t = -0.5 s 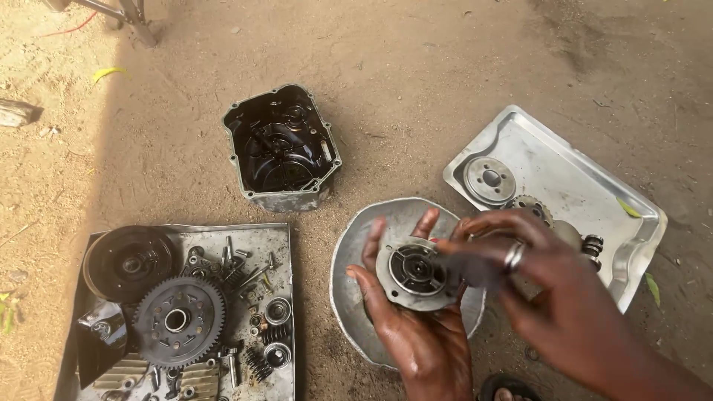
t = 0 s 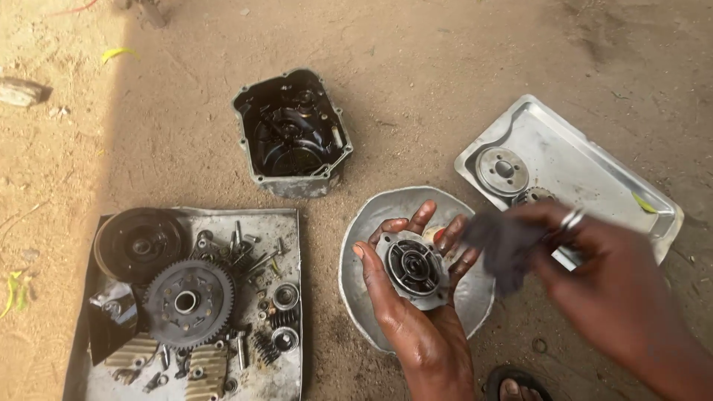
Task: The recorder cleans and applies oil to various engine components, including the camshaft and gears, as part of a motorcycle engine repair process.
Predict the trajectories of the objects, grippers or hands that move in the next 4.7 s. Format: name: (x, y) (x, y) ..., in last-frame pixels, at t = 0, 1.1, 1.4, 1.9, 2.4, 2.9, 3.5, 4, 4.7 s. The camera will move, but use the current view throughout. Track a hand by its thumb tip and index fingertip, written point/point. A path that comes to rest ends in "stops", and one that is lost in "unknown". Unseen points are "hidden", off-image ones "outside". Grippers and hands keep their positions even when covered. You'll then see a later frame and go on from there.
round flanged metal engine cover: (414, 268) (426, 279) (436, 276) (455, 267) (438, 269) (435, 276) (431, 283) (423, 277) (377, 296)
dark cleaning rag: (504, 245) (498, 260) (466, 279) (487, 271) (484, 276) (451, 285) (460, 311) (447, 310) (476, 343)
left hand: (361, 253)/(407, 223) (380, 257)/(419, 231) (417, 266)/(438, 230) (435, 271)/(460, 225) (391, 247)/(449, 219) (396, 241)/(452, 235) (399, 252)/(442, 248) (389, 264)/(430, 238) (334, 295)/(362, 266)
right hand: (515, 254)/(488, 231) (510, 253)/(498, 261) (479, 297)/(465, 271) (490, 286)/(478, 269) (490, 275)/(467, 249) (486, 315)/(460, 269) (484, 346)/(447, 303) (464, 346)/(432, 300) (506, 338)/(478, 325)

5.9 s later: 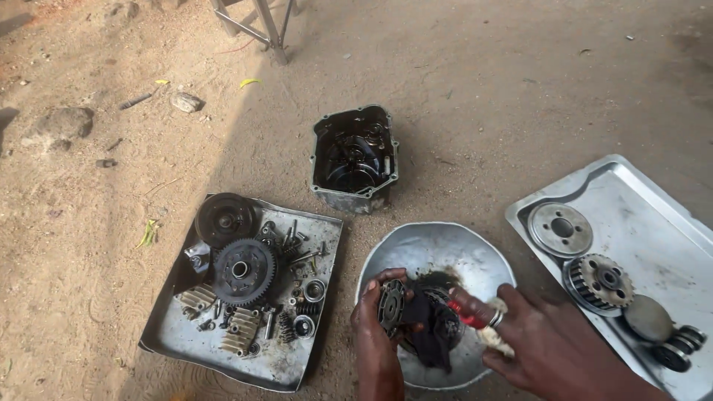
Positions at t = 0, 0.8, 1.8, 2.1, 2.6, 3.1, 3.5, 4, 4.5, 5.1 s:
round flanged metal engine cover: (391, 305) (420, 314) (421, 311) (418, 310) (419, 296) (422, 288) (425, 283) (424, 270) hidden hidden
squeeze bottle with red cap: (490, 327) (499, 395) (526, 392) (525, 400) (511, 380) (543, 366) (502, 328) (532, 335) (570, 350) (594, 365)
left hand: (363, 284)/(391, 271) (400, 287)/(427, 293) (395, 291)/(400, 289) (390, 291)/(391, 289) (413, 294)/(427, 296) (409, 243)/(404, 253) (413, 259)/(428, 278) (422, 246)/(436, 268) (461, 289)/(448, 263) (481, 292)/(475, 249)
right hand: (484, 358)/(454, 293) (504, 398)/(467, 352) outside/(477, 361) outside/(479, 388) outside/(464, 363) (514, 385)/(514, 335) (498, 349)/(454, 304) (517, 360)/(483, 310) (558, 352)/(547, 310) (608, 360)/(599, 330)

